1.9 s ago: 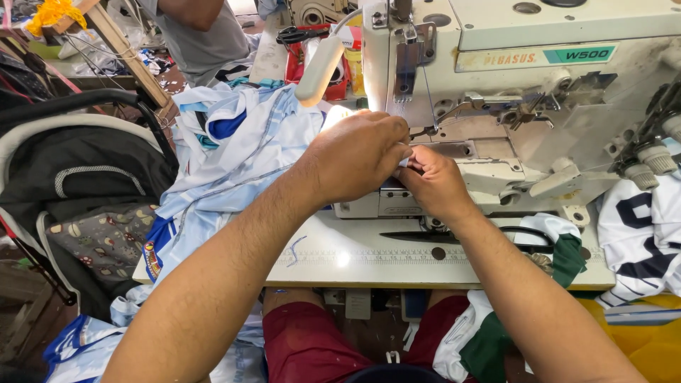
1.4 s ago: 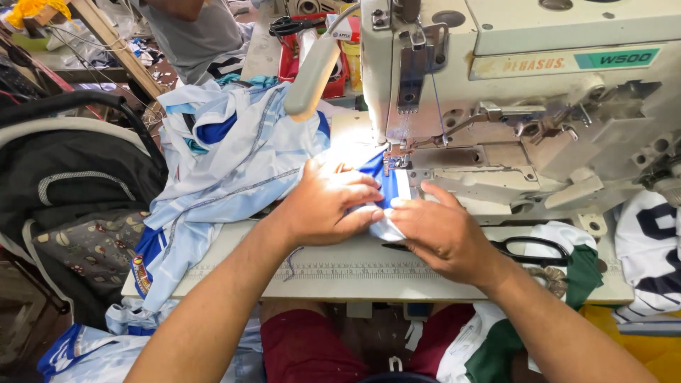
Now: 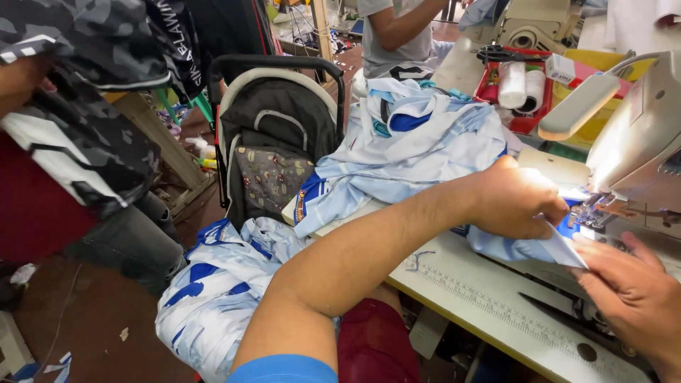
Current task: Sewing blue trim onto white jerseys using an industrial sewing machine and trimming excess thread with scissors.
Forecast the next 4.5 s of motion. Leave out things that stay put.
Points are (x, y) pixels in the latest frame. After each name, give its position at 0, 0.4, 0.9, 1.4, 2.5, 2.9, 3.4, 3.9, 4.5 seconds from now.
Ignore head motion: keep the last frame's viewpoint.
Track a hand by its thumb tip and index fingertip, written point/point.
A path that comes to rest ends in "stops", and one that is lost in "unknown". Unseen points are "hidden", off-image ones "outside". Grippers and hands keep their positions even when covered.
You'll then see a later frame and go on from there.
white and light-blue jersey with blue trim: (431, 160) (431, 160) (431, 158) (425, 164) (457, 165) (456, 163) (451, 159) (439, 164) (450, 167)
left hand: (546, 229)/(543, 231) (546, 229)/(541, 228) (552, 233)/(545, 231) (606, 213)/(600, 218) (568, 271)/(562, 265) (561, 260)/(556, 245) (549, 226)/(552, 217) (607, 216)/(597, 212) (603, 271)/(573, 255)
right hand: (580, 273)/(569, 250) (576, 272)/(563, 250) (576, 269)/(563, 249) (572, 251)/(576, 248) (558, 288)/(557, 284) (566, 291)/(562, 282) (576, 260)/(572, 254) (585, 245)/(583, 234) (573, 263)/(576, 258)

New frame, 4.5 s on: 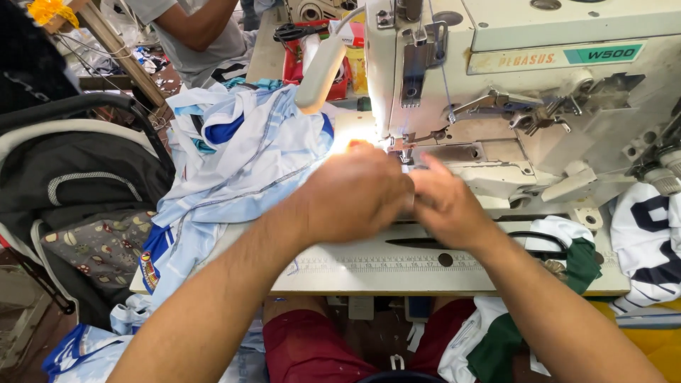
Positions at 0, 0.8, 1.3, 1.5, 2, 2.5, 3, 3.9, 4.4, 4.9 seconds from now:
white and light-blue jersey with blue trim: (257, 165) (266, 154) (255, 158) (248, 164) (250, 171) stops
left hand: (409, 201)/(388, 196) (382, 175)/(378, 167) (378, 179)/(379, 167) (375, 178)/(377, 168) (379, 178)/(381, 166) stops
right hand: (396, 201)/(397, 195) (407, 207)/(398, 205) (408, 206)/(400, 199) (408, 206)/(395, 200) (417, 206)/(406, 201) stops

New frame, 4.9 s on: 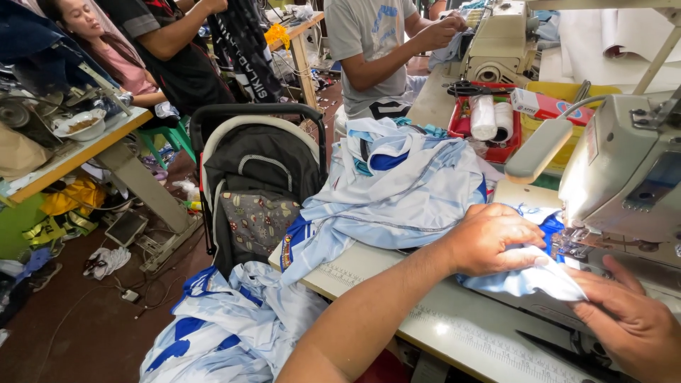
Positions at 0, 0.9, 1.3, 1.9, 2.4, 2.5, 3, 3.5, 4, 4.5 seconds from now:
white and light-blue jersey with blue trim: (400, 202) (401, 201) (406, 201) (442, 204) (426, 203) (423, 204) (425, 204) (437, 208) (435, 203) (433, 201)
left hand: (538, 259)/(543, 246) (537, 259)/(542, 245) (529, 258)/(546, 242) (557, 303)/(553, 290) (602, 261)/(606, 249) (609, 254)/(609, 242) (613, 250)/(593, 243) (590, 296)/(595, 291) (546, 296)/(544, 280) (545, 253)/(540, 246)
right hand: (578, 306)/(561, 284) (577, 305)/(561, 281) (570, 305)/(555, 289) (569, 298)/(563, 296) (565, 282)/(564, 279) (577, 286)/(571, 272) (580, 278)/(575, 272) (566, 292)/(567, 298) (556, 326)/(550, 317) (573, 294)/(562, 292)

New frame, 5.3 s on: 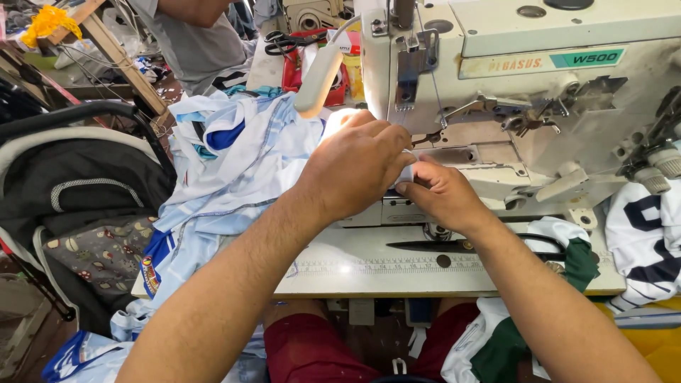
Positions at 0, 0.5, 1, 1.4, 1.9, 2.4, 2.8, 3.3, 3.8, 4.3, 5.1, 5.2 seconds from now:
left hand: (398, 156)/(391, 157) (401, 233)/(398, 214) (379, 202)/(372, 187) (375, 182)/(380, 171) (379, 176)/(380, 168) (390, 156)/(394, 147) (402, 211)/(387, 208) (375, 196)/(372, 191) (364, 198)/(373, 190) (390, 139)/(398, 145) (381, 213)/(380, 198) (382, 209)/(382, 196)
right hand: (399, 188)/(398, 188) (397, 234)/(396, 231) (401, 226)/(394, 223) (417, 204)/(402, 195) (405, 195)/(394, 190) (399, 184)/(396, 182) (393, 208)/(391, 201) (399, 234)/(392, 228) (406, 200)/(391, 197) (395, 187)/(390, 183) (403, 232)/(394, 229) (402, 232)/(396, 231)

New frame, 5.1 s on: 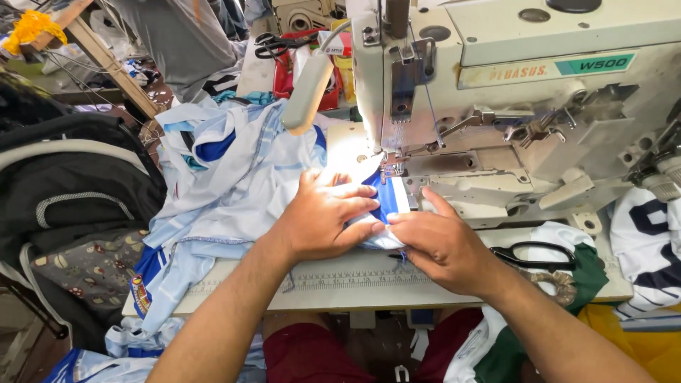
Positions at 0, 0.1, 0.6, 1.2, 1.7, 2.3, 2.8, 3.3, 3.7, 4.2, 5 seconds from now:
large black scissors with cloth-wrapped handle: (503, 254) (503, 254) (503, 254) (503, 254) (503, 254) (486, 314) (453, 286) (489, 292) (477, 296) (435, 287) (453, 254)
left hand: (377, 227)/(375, 209) (378, 223)/(378, 208) (374, 205)/(376, 195) (383, 230)/(384, 230) (386, 227)/(388, 228) (372, 238)/(373, 235) (373, 233)/(373, 232) (321, 207)/(315, 191) (385, 225)/(360, 220) (356, 216)/(355, 226) (339, 212)/(343, 210)
right hand: (400, 246)/(391, 242) (400, 246)/(393, 245) (407, 239)/(389, 228) (497, 288)/(491, 276) unknown

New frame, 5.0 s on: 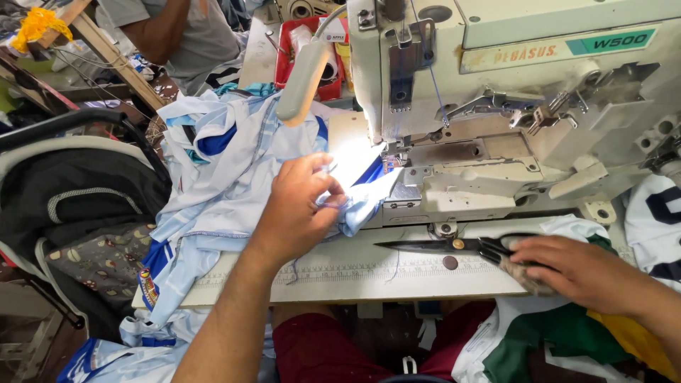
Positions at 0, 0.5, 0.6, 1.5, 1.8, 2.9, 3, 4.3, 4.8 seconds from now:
large black scissors with cloth-wrapped handle: (459, 245) (443, 243) stops
left hand: (340, 204)/(345, 201) (372, 212)/(369, 211) (398, 235)/(393, 228) (380, 218)/(374, 202) (386, 230)/(390, 224) (369, 190)/(373, 189) (368, 187)/(374, 183) (366, 180)/(371, 180) (364, 178)/(369, 182)
right hand: (531, 275)/(509, 265) (406, 215)/(398, 193) (401, 218)/(393, 206) (405, 209)/(399, 206) (402, 226)/(400, 225) (412, 206)/(415, 204) (410, 203)/(414, 200) unknown

